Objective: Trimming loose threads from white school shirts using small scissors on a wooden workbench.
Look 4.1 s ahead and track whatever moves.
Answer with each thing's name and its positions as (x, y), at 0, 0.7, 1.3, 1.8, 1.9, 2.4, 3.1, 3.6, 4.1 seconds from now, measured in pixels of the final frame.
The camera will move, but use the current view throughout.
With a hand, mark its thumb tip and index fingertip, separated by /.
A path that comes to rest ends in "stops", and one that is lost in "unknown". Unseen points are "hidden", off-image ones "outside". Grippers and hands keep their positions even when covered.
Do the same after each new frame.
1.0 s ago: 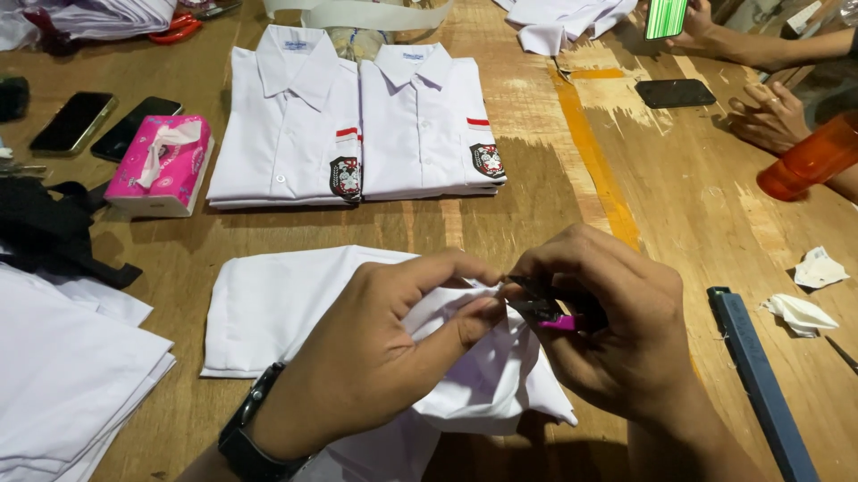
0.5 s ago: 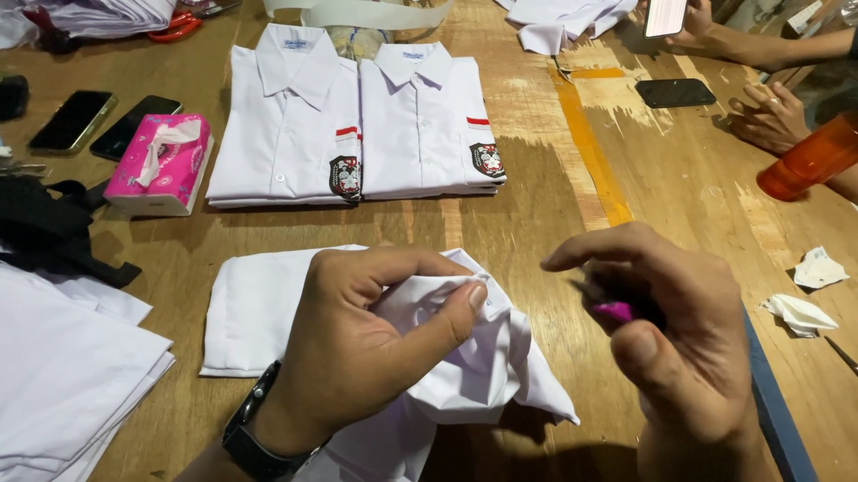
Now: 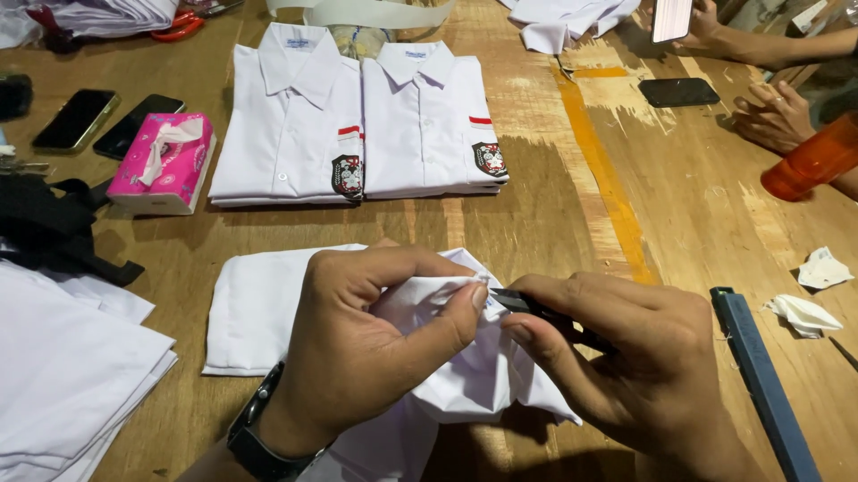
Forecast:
small black thread snips with pink end: (552, 317) (547, 311) (548, 310) (553, 312) (554, 311) (637, 257) (682, 240) (596, 277) (590, 321)
left hand: (481, 293)/(479, 300) (483, 297)/(486, 302) (486, 297)/(485, 306) (490, 304)/(485, 304) (489, 306)/(485, 303) (496, 305)/(493, 316) (496, 294)/(516, 255) (467, 277)/(475, 265) (484, 326)/(475, 317)
right hand: (515, 323)/(516, 298) (512, 317)/(514, 289) (511, 317)/(512, 288) (512, 318)/(512, 289) (510, 319)/(513, 290) (546, 317)/(551, 272) (611, 231)/(613, 162) (539, 286)/(543, 304) (536, 321)/(538, 332)

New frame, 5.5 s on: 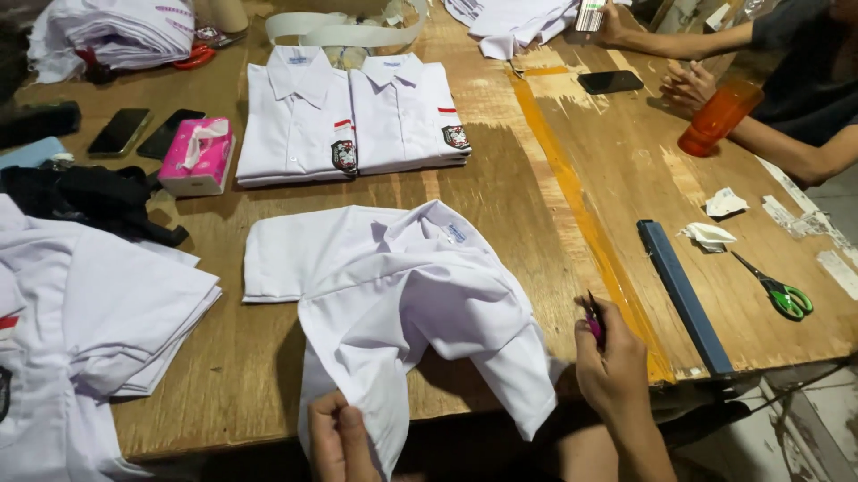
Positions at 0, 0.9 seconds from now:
small black thread snips with pink end: (594, 321) (579, 365)
white short-sleeved school shirt: (402, 301) (404, 333)
left hand: (349, 411)/(360, 411) (366, 472)/(271, 453)
right hand: (584, 323)/(578, 302) (548, 362)/(555, 342)

